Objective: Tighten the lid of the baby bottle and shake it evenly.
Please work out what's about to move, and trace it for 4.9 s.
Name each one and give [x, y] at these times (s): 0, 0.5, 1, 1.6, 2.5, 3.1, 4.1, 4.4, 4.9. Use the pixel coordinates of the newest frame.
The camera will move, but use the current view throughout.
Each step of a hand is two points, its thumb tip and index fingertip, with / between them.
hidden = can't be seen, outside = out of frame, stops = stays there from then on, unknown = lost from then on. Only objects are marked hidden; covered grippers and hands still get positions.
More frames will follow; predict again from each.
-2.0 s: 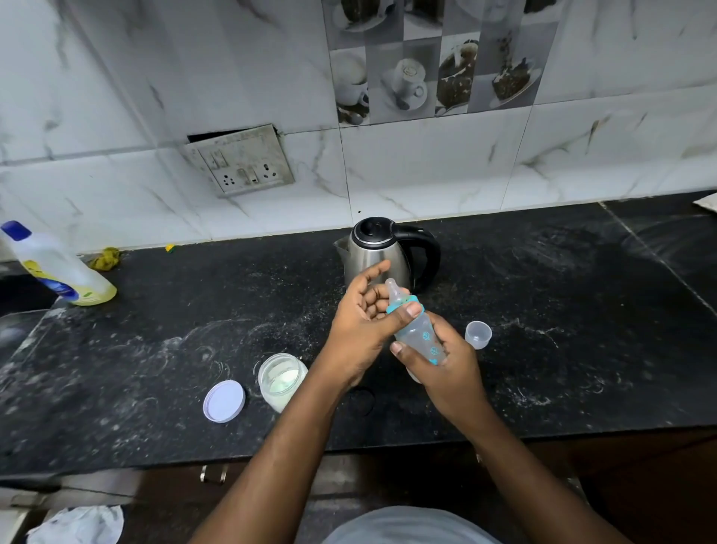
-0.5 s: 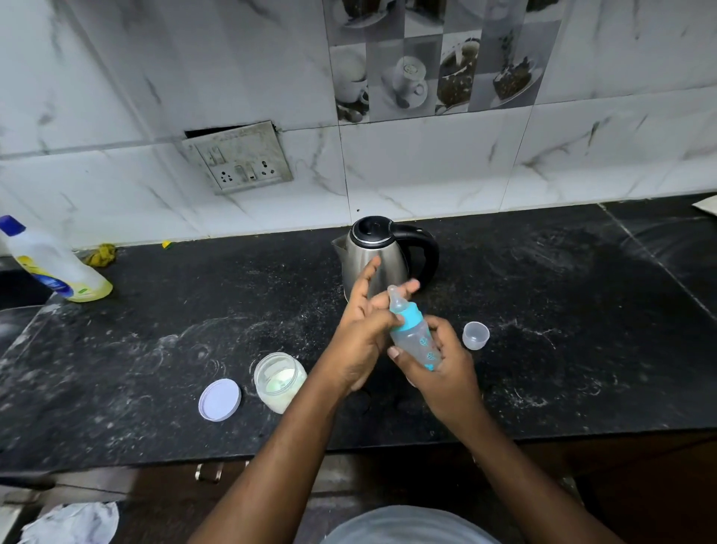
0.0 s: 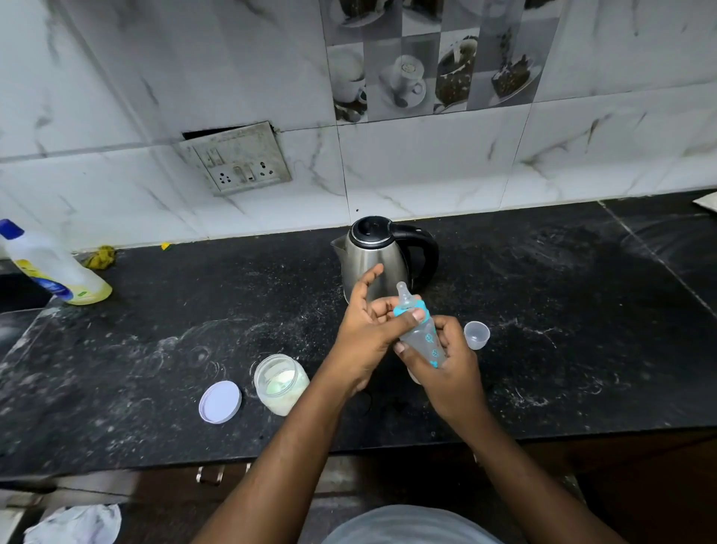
baby bottle with blue collar and nipple: [418, 331] [424, 333] [422, 322] [429, 358] [430, 362] [431, 342] [408, 341] [406, 338] [416, 341]
clear plastic bottle cap: [476, 334] [476, 334] [476, 334] hidden hidden hidden [473, 336] [454, 306] [451, 293]
left hand: [422, 321]/[389, 274] [424, 314]/[410, 273] [442, 356]/[439, 329] [445, 390]/[458, 374] [440, 399]/[463, 381] [454, 374]/[454, 363] [441, 354]/[422, 341] [439, 353]/[421, 338] [445, 370]/[430, 345]
right hand: [397, 347]/[420, 327] [402, 346]/[425, 326] [420, 324]/[412, 308] [414, 347]/[400, 343] [417, 359]/[404, 341] [407, 325]/[409, 325] [461, 351]/[462, 316] [452, 314]/[458, 287] [437, 316]/[428, 286]

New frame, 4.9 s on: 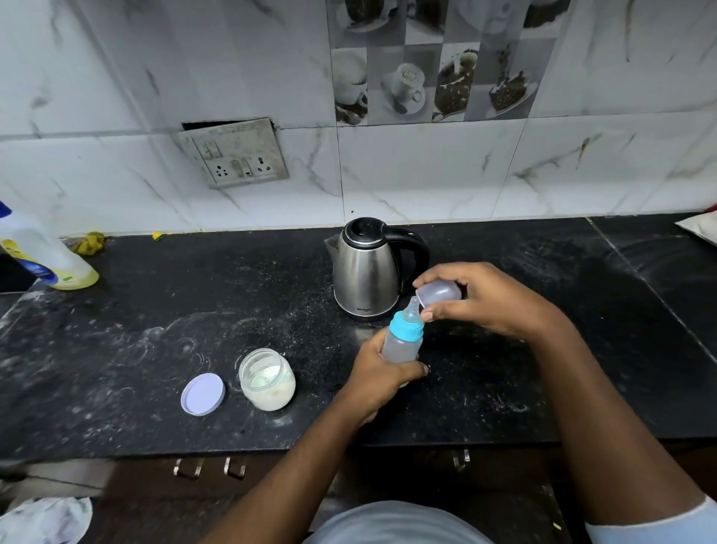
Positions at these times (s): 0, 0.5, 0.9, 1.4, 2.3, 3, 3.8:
baby bottle with blue collar and nipple: [402, 342] [405, 345] [405, 353] [402, 345] [402, 357] [435, 346] [435, 351]
clear plastic bottle cap: [438, 295] [424, 318] [418, 318] [414, 303] [411, 309] [448, 307] [463, 316]
left hand: [429, 371]/[415, 346] [420, 380]/[417, 355] [425, 380]/[418, 360] [424, 374]/[421, 352] [378, 324]/[429, 347] [375, 395]/[377, 402] [381, 398]/[361, 355]
right hand: [423, 316]/[417, 288] [406, 347]/[393, 320] [380, 316]/[426, 329] [396, 311]/[400, 304] [394, 371]/[406, 292] [430, 355]/[445, 291] [426, 352]/[456, 304]

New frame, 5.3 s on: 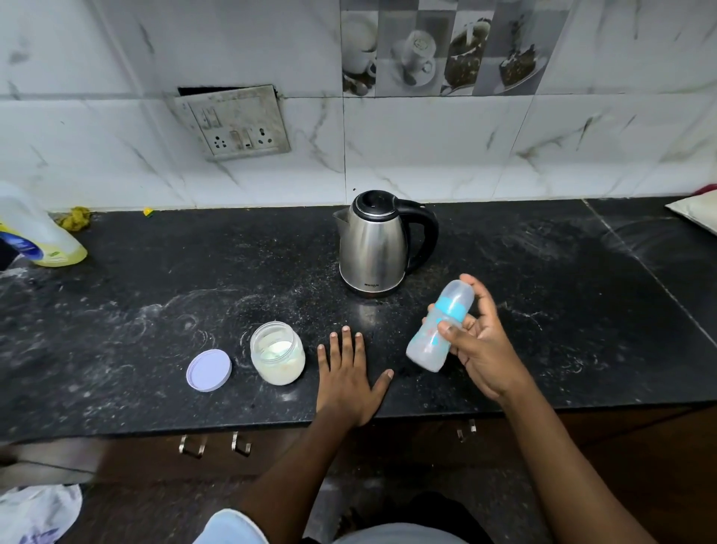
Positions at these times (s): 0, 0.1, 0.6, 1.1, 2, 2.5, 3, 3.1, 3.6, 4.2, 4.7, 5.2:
baby bottle with blue collar and nipple: [438, 331] [432, 338] [430, 335] [419, 338] [436, 319] [432, 321] [424, 331] [434, 319] [430, 324] [436, 319] [426, 331] [440, 311]
clear plastic bottle cap: [458, 294] [449, 300] [447, 296] [436, 299] [461, 284] [457, 286] [446, 292] [461, 285] [455, 288] [466, 289] [448, 291] [473, 282]
right hand: [440, 329]/[458, 279] [433, 335]/[449, 283] [434, 330]/[450, 279] [423, 334]/[439, 282] [439, 316]/[460, 270] [437, 318]/[457, 273] [429, 326]/[446, 277] [438, 317]/[460, 271] [434, 322]/[455, 275] [440, 317]/[463, 277] [431, 325]/[448, 276] [446, 308]/[472, 269]

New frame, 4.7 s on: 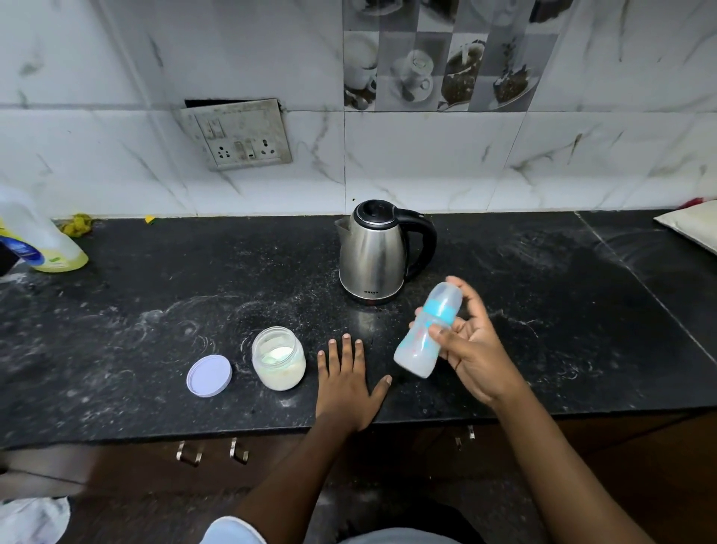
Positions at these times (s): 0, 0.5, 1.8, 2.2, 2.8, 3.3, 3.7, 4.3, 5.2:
baby bottle with blue collar and nipple: [426, 335] [440, 316] [415, 348] [451, 312] [432, 323] [436, 317] [447, 308] stops
clear plastic bottle cap: [447, 296] [472, 287] [430, 306] [481, 281] [456, 286] [464, 284] [480, 281] [477, 286] [477, 280]
right hand: [431, 330]/[447, 282] [446, 312]/[471, 276] [418, 346]/[429, 292] [457, 308]/[482, 267] [439, 318]/[457, 273] [442, 313]/[465, 271] [455, 302]/[481, 269] [450, 305]/[477, 276] [449, 300]/[475, 268]

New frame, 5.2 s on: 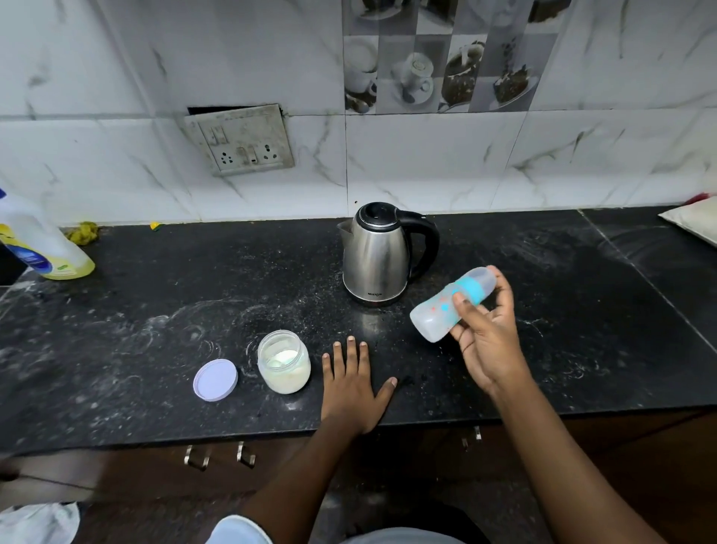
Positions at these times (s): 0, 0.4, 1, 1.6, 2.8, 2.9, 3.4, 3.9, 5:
baby bottle with blue collar and nipple: [448, 308] [450, 310] [428, 328] [422, 332] [447, 312] [429, 329] [423, 339] [421, 346] [445, 313]
clear plastic bottle cap: [481, 280] [482, 283] [450, 288] [442, 293] [477, 281] [454, 291] [444, 298] [442, 304] [475, 283]
right hand: [454, 301]/[479, 269] [455, 304]/[481, 271] [434, 320]/[452, 274] [426, 326]/[442, 280] [453, 304]/[476, 268] [436, 321]/[453, 278] [429, 330]/[445, 285] [427, 339]/[440, 291] [452, 306]/[474, 270]

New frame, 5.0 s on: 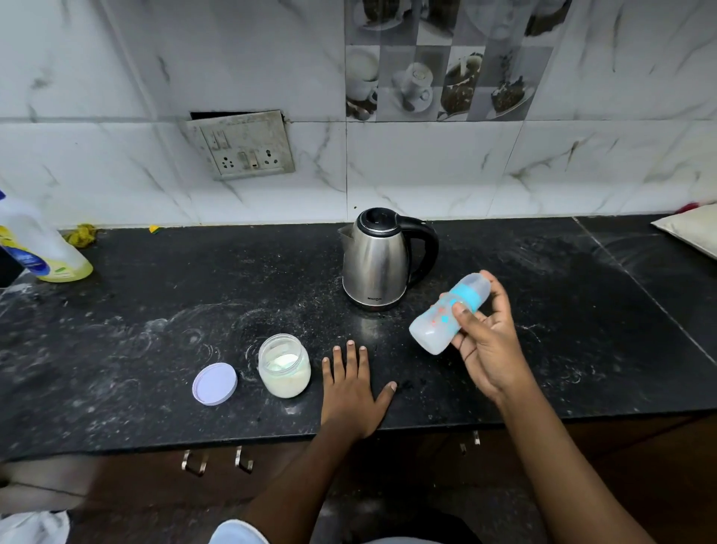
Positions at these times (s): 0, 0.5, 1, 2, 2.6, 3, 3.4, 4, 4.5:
baby bottle with blue collar and nipple: [446, 317] [434, 324] [429, 334] [435, 328] [441, 317] [446, 312] [439, 322] [422, 342] [407, 361]
clear plastic bottle cap: [475, 287] [460, 288] [449, 294] [458, 291] [468, 287] [474, 281] [466, 293] [443, 306] [422, 320]
right hand: [453, 310]/[474, 275] [440, 318]/[458, 277] [436, 326]/[449, 282] [440, 319]/[455, 279] [445, 306]/[464, 276] [451, 301]/[469, 271] [445, 310]/[461, 283] [429, 327]/[442, 293] [409, 350]/[419, 307]

